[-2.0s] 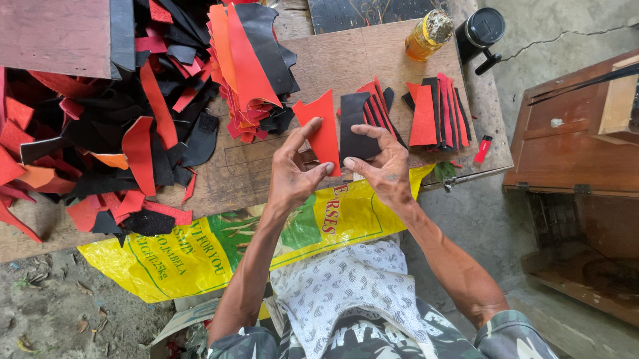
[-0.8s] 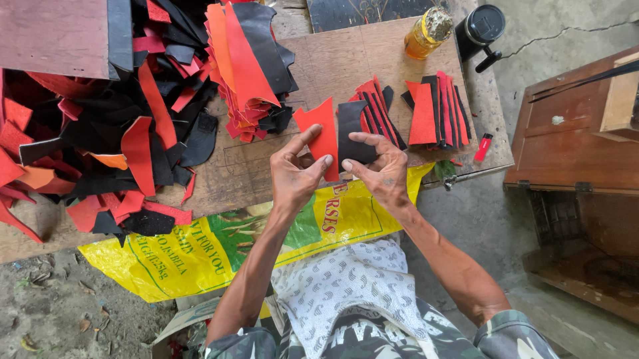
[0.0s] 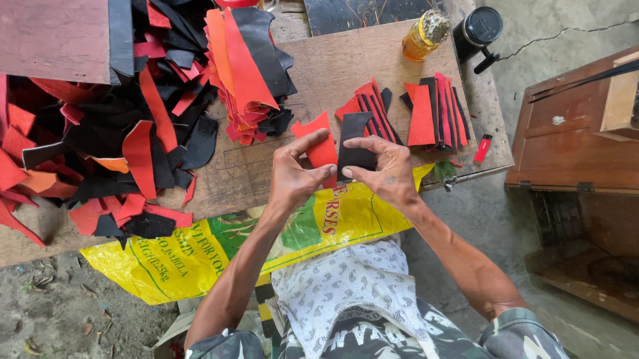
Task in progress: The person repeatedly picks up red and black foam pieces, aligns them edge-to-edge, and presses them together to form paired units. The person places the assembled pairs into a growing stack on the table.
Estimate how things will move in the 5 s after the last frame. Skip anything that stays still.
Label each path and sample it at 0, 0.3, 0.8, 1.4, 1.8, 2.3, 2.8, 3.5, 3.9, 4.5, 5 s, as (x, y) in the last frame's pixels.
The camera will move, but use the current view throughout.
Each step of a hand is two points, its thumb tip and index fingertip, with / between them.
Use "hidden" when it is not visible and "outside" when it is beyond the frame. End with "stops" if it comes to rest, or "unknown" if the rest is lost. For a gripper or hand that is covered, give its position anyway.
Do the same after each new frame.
wide tapered red foam piece: (318, 147) (324, 151) (322, 152) (320, 160) (320, 161) (321, 163) (322, 167) (321, 174) stops
broad black foam piece: (355, 147) (356, 152) (353, 154) (350, 161) (349, 161) (349, 164) (349, 169) (349, 175) (345, 175) stops
left hand: (334, 168)/(327, 131) (335, 168)/(332, 139) (333, 167)/(331, 140) (331, 168)/(325, 143) (331, 168)/(323, 144) (334, 169)/(328, 145) (330, 164)/(325, 142) (330, 167)/(328, 149) stops

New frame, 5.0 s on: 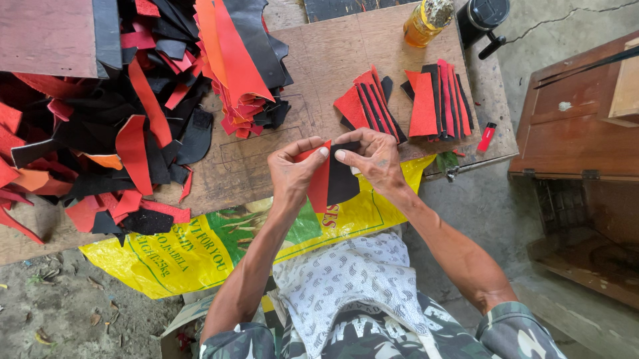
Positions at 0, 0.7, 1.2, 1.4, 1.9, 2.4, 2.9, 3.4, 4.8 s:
wide tapered red foam piece: (316, 170) (317, 168) (316, 165) (315, 159) (316, 154) (312, 150) (315, 148) (311, 143) (234, 45)
broad black foam piece: (343, 173) (345, 169) (342, 166) (343, 157) (344, 153) (340, 150) (344, 148) (344, 137) (272, 40)
left hand: (325, 152)/(321, 143) (323, 149)/(315, 130) (324, 148)/(313, 134) (317, 142)/(302, 126) (323, 153)/(316, 142) (320, 150)/(311, 133) (323, 156)/(319, 142) (326, 155)/(318, 142) (206, 7)/outside
right hand: (337, 155)/(339, 142) (338, 156)/(340, 124) (335, 156)/(340, 125) (337, 156)/(334, 136) (337, 154)/(336, 150) (334, 159)/(326, 153) (335, 158)/(332, 156) (336, 165)/(336, 162) (364, 160)/(364, 153)

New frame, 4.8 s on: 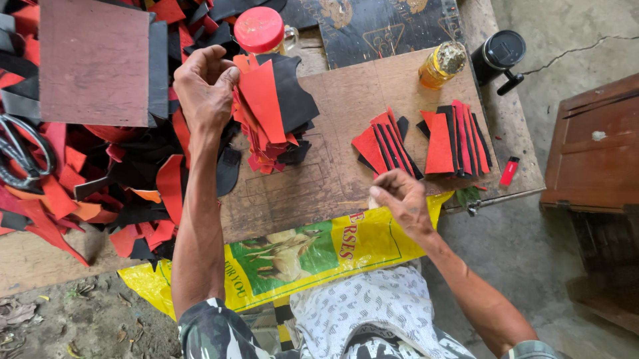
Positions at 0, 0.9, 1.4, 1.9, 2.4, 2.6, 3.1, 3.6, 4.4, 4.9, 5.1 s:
narrow red foam piece: (369, 148) (369, 148) (369, 148) (349, 152) (351, 187) (348, 183) (348, 192) (330, 181) (338, 179) stops
pointed black foam piece: hidden (380, 143) (380, 143) (339, 163) (360, 187) (355, 182) (355, 190) (368, 197) (359, 159) stops
left hand: (232, 64)/(222, 46) (389, 190)/(390, 170) (383, 187)/(398, 173) (320, 158)/(316, 139) (341, 170)/(342, 157) (343, 180)/(353, 174) (340, 191)/(338, 168) (327, 186)/(326, 175) (346, 197)/(333, 148) (346, 195)/(336, 148) (346, 195)/(339, 149)
right hand: (374, 192)/(376, 185) (398, 171)/(401, 145) (398, 171)/(400, 148) (397, 169)/(387, 160) (360, 195)/(362, 173) (360, 193)/(367, 162) (357, 198)/(350, 173) (376, 196)/(377, 190) (359, 191)/(361, 154) stops

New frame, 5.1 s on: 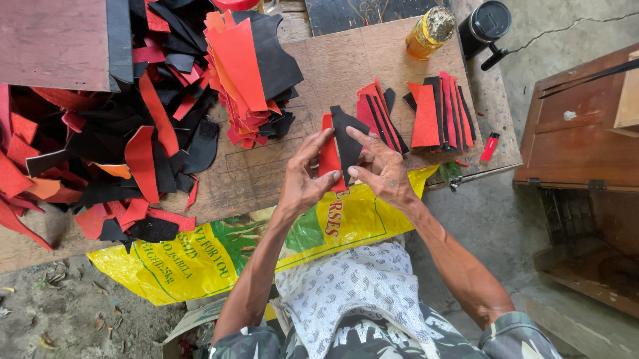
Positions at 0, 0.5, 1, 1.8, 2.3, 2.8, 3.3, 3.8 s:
right hand: (350, 173)/(351, 130) (350, 176)/(353, 129) (349, 178)/(352, 132) (349, 177)/(353, 127) (348, 177)/(352, 127) (348, 181)/(344, 146) (348, 180)/(343, 143) (353, 184)/(348, 150)

